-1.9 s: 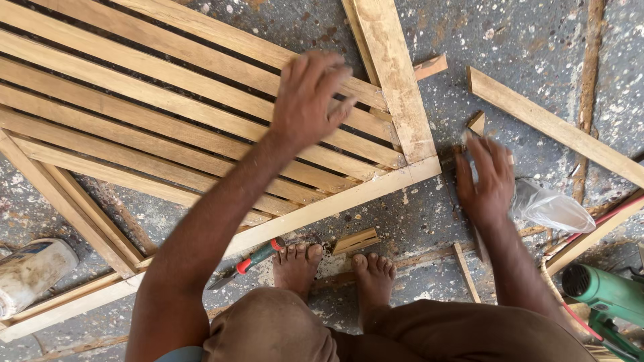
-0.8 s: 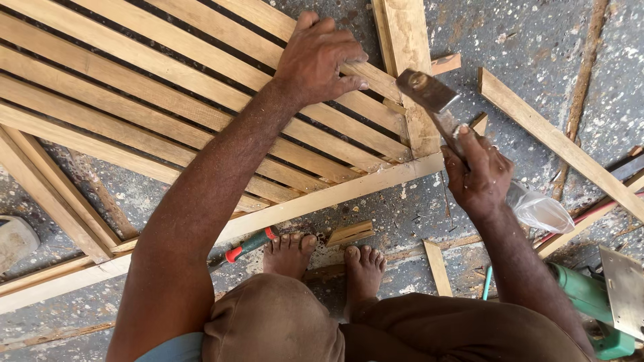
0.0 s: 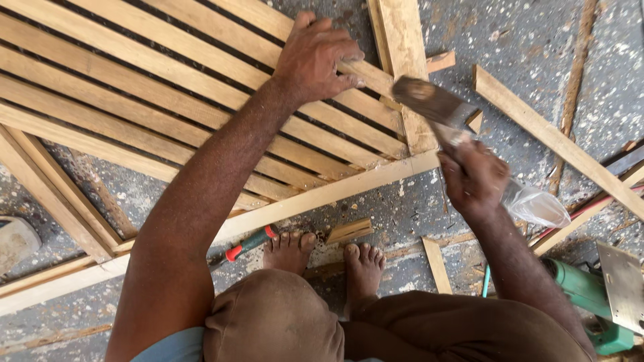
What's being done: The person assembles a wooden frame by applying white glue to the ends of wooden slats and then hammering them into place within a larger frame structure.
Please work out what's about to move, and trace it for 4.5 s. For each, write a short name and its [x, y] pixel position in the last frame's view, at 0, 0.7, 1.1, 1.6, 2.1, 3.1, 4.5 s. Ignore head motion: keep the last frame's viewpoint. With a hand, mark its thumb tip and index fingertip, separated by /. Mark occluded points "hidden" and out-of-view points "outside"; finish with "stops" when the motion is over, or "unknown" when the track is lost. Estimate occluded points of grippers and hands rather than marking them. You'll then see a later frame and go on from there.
hammer with wooden handle: [446, 129] [448, 115] [427, 108] [424, 218] [406, 247] stops
small nail: hidden hidden hidden hidden hidden [401, 192] [388, 93]
left hand: [363, 89]/[354, 61] [363, 87]/[355, 60] [365, 88]/[357, 60] [352, 88]/[351, 55] [361, 157]/[356, 137] [388, 199]/[403, 191] [386, 93]/[388, 90]
right hand: [440, 147]/[446, 134] [441, 141]/[450, 133] [433, 141]/[440, 122] [419, 253]/[438, 229] [461, 191]/[481, 180] [406, 194]/[429, 165] [419, 222]/[421, 216]

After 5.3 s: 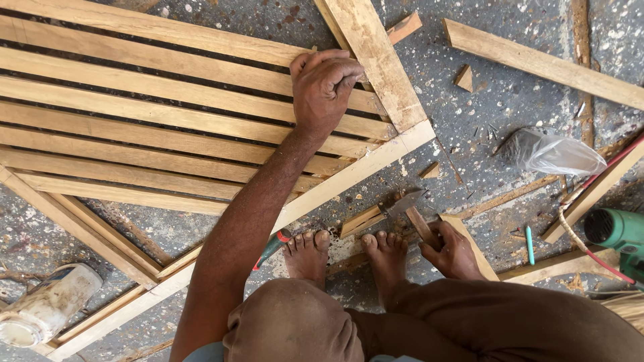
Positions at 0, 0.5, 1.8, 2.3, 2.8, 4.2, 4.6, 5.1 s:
hammer with wooden handle: [419, 223] [444, 169] [406, 92] [423, 101] [408, 118] [475, 177] [472, 187] [472, 187]
short reddish wood block: [404, 28] [404, 28] [404, 28] [404, 28] [404, 28] [404, 28] [396, 32] [408, 49]
wooden frame with diagonal slats: [196, 116] [196, 116] [196, 116] [196, 116] [196, 116] [196, 116] [193, 127] [195, 133]
left hand: [363, 71]/[362, 70] [364, 72]/[364, 75] [365, 72]/[363, 43] [354, 74]/[349, 57] [347, 70]/[342, 71] [356, 193]/[348, 165] [350, 174]/[354, 153] [356, 180]/[358, 158]
right hand: [424, 247]/[431, 228] [448, 194]/[464, 171] [425, 107]/[426, 95] [437, 114]/[445, 101] [413, 107]/[423, 111] [474, 175]/[507, 142] [390, 34]/[379, 8] [424, 34]/[399, 33]

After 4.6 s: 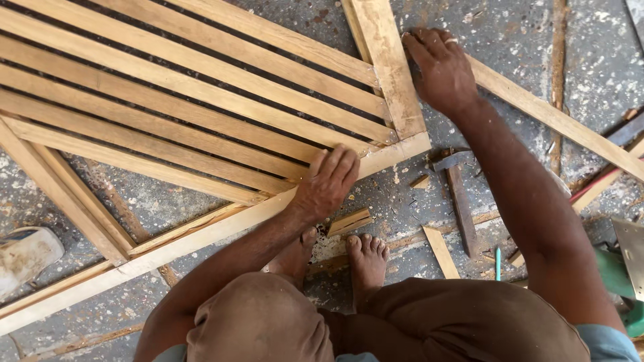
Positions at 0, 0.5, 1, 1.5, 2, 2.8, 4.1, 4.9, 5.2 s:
hammer with wooden handle: [459, 197] [459, 197] [459, 197] [456, 187] [488, 151] [435, 110] [398, 104] [407, 97] [400, 102]
short reddish wood block: [411, 48] [417, 67] [425, 62] stops
left hand: [346, 175]/[353, 155] [351, 181]/[356, 161] [360, 176]/[359, 143] [352, 74]/[347, 59] [349, 70]/[344, 63] stops
right hand: [403, 51]/[399, 26] [431, 58]/[410, 53] [451, 116]/[459, 91] [452, 202]/[472, 175] [467, 177]/[499, 151] [435, 124]/[441, 121] [419, 130]/[422, 118] [421, 127]/[427, 115] [419, 134]/[423, 118]

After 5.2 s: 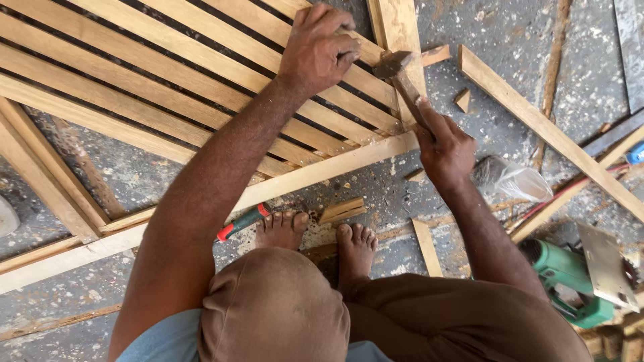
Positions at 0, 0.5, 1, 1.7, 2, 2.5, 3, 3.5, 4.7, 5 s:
hammer with wooden handle: [409, 93] [433, 94] [393, 204] [403, 215] [403, 215] [403, 215] [403, 215] [399, 216] [462, 116] [438, 91]
small nail: hidden hidden hidden hidden [458, 149] [396, 183] [385, 68] [379, 67] [384, 64] [385, 63]
left hand: [358, 55]/[354, 50] [356, 53]/[354, 52] [351, 51]/[350, 45] [346, 141]/[349, 132] [378, 173]/[382, 164] [386, 196]/[390, 185] [385, 64]/[388, 62] [380, 61]/[381, 59] [381, 64]/[384, 59] [381, 67]/[383, 44]
right hand: [420, 128]/[426, 112] [423, 128]/[438, 110] [393, 231]/[403, 207] [455, 157]/[469, 141] [450, 156]/[465, 140] [396, 186]/[416, 149] [398, 204]/[408, 193] [398, 227]/[407, 207] [448, 146]/[473, 119] [440, 118]/[447, 98]

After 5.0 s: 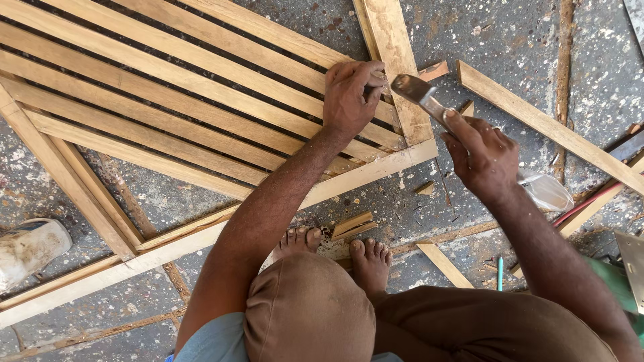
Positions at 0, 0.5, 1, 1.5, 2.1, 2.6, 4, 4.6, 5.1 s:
hammer with wooden handle: [433, 107] [416, 100] [431, 98] [427, 103] [408, 99] [419, 98] [408, 98] [407, 98] [419, 97]
left hand: [382, 86]/[381, 65] [380, 86]/[381, 63] [379, 89]/[378, 61] [366, 95]/[362, 68] [357, 95]/[363, 68] stops
right hand: [444, 130]/[447, 111] [437, 127]/[432, 111] [446, 126]/[451, 109] [436, 120]/[441, 111] [435, 122]/[428, 108] [428, 114]/[430, 103] [420, 119]/[424, 104] [425, 127]/[427, 103] [424, 126]/[428, 117]

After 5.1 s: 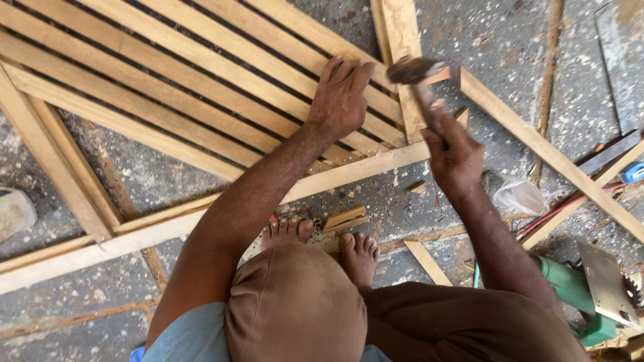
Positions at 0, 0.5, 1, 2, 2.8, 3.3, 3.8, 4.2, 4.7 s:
hammer with wooden handle: [424, 97] [413, 99] [427, 204] hidden [413, 246] stops
white glue bottle: [14, 213] [14, 213] [14, 213] outside [94, 347] stops
wooden frame with diagonal slats: [201, 85] [201, 85] [201, 85] [201, 85] [201, 85] [201, 85] [201, 85] [201, 85] [214, 100]
left hand: [359, 89]/[370, 63] [359, 90]/[370, 62] [356, 86]/[351, 48] [28, 255]/outside [54, 176]/outside unknown
right hand: [424, 125]/[429, 117] [422, 128]/[422, 108] [415, 217]/[440, 182] [411, 246]/[421, 215] [440, 208]/[445, 179] [439, 214]/[446, 190] [449, 204]/[450, 185] [475, 114]/[467, 96] [436, 73]/[427, 65]

